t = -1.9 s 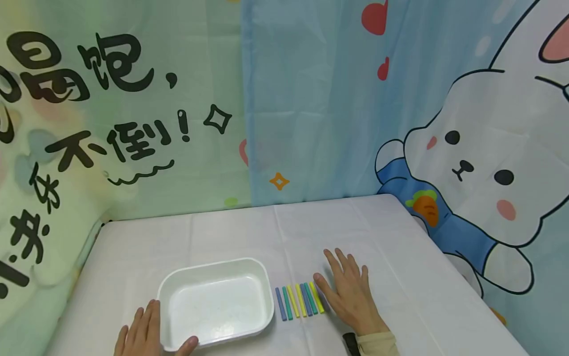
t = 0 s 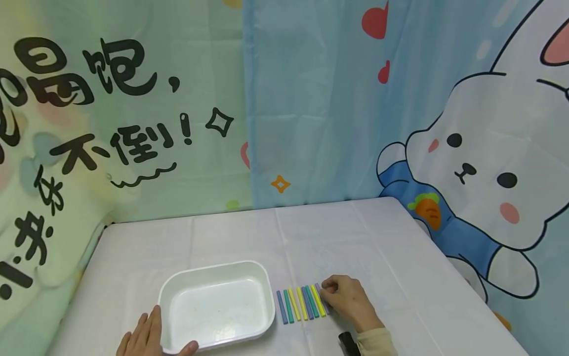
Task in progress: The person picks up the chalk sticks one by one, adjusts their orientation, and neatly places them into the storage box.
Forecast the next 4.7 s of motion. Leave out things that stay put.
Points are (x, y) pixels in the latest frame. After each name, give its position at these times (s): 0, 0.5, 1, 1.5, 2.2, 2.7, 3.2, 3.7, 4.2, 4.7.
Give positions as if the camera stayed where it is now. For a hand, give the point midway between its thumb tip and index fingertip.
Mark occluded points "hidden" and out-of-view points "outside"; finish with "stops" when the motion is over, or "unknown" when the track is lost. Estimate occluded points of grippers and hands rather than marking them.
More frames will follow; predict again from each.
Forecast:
purple chalk stick: (324, 299) (323, 298) (323, 297) (322, 291) (304, 282) (282, 283) (250, 285) (214, 302) (201, 301) (194, 304)
right hand: (338, 282) (336, 283) (336, 284) (337, 278) (320, 268) (300, 267) (270, 268) (238, 284) (225, 285) (219, 288)

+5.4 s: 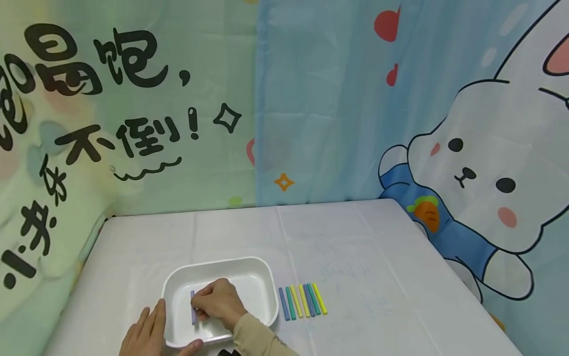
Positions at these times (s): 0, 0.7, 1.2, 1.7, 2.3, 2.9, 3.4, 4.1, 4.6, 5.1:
purple chalk stick: (193, 308) (195, 312) (195, 313) (192, 314) (180, 319) stops
right hand: (220, 294) (221, 299) (223, 298) (222, 301) (224, 297) (239, 283) (252, 278) (278, 268) (299, 261) (318, 262)

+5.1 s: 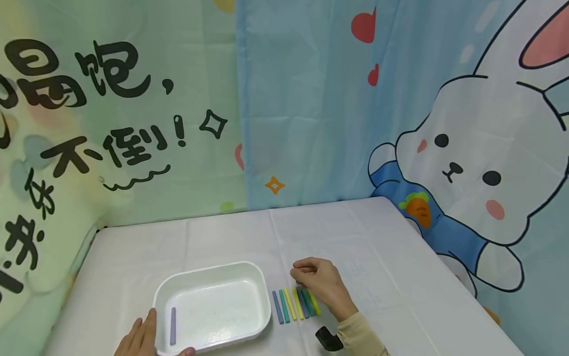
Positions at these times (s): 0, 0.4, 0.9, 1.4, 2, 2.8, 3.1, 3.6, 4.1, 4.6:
yellow chalk stick: (315, 303) (315, 303) (315, 303) (315, 303) (313, 300) (311, 294) (303, 291) (286, 290) (259, 290) (238, 292)
right hand: (309, 263) (321, 270) (326, 276) (329, 280) (325, 282) (325, 276) (318, 272) (301, 270) (278, 268) (258, 272)

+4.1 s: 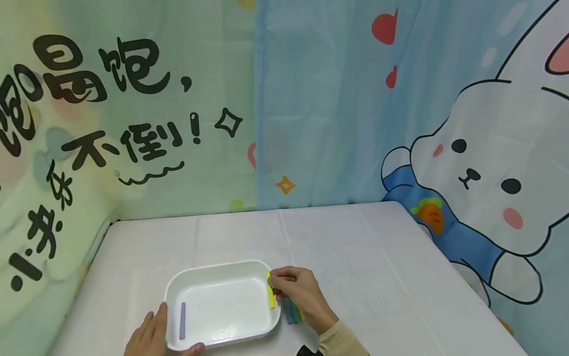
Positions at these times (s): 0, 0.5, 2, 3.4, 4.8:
yellow chalk stick: (270, 290) (250, 291) (204, 304) (192, 314) (188, 316)
right hand: (288, 269) (269, 272) (228, 287) (221, 295) (252, 275)

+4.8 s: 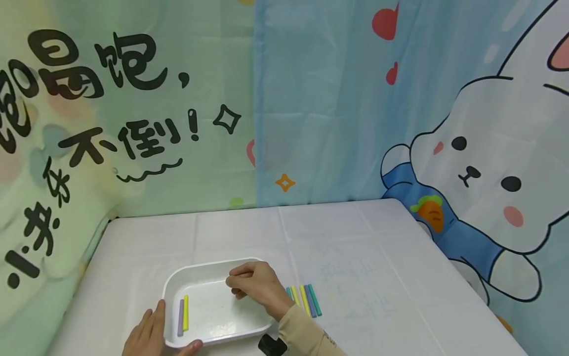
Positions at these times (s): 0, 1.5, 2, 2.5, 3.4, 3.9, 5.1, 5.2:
green chalk stick: (316, 300) (316, 300) (316, 300) (316, 300) (316, 302) (316, 302) (311, 292) (308, 291)
right hand: (251, 272) (309, 260) (322, 268) (329, 274) (328, 282) (329, 283) (326, 275) (324, 274)

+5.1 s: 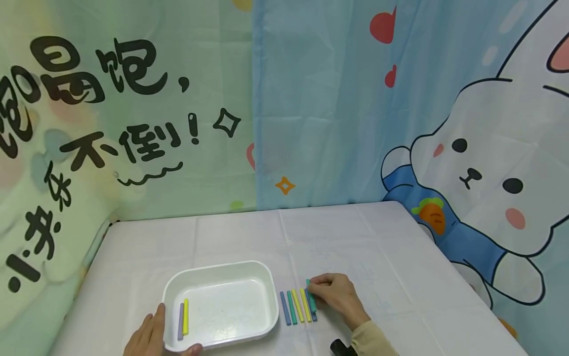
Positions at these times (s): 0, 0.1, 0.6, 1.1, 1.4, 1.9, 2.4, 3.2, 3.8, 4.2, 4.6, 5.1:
green chalk stick: (311, 296) (308, 294) (293, 290) (273, 291) (261, 290) (235, 296) (215, 304) (201, 310) (198, 313) (196, 313) (196, 313) (190, 314)
right hand: (326, 278) (324, 277) (310, 273) (292, 271) (281, 271) (257, 277) (239, 286) (226, 292) (222, 295) (222, 294) stops

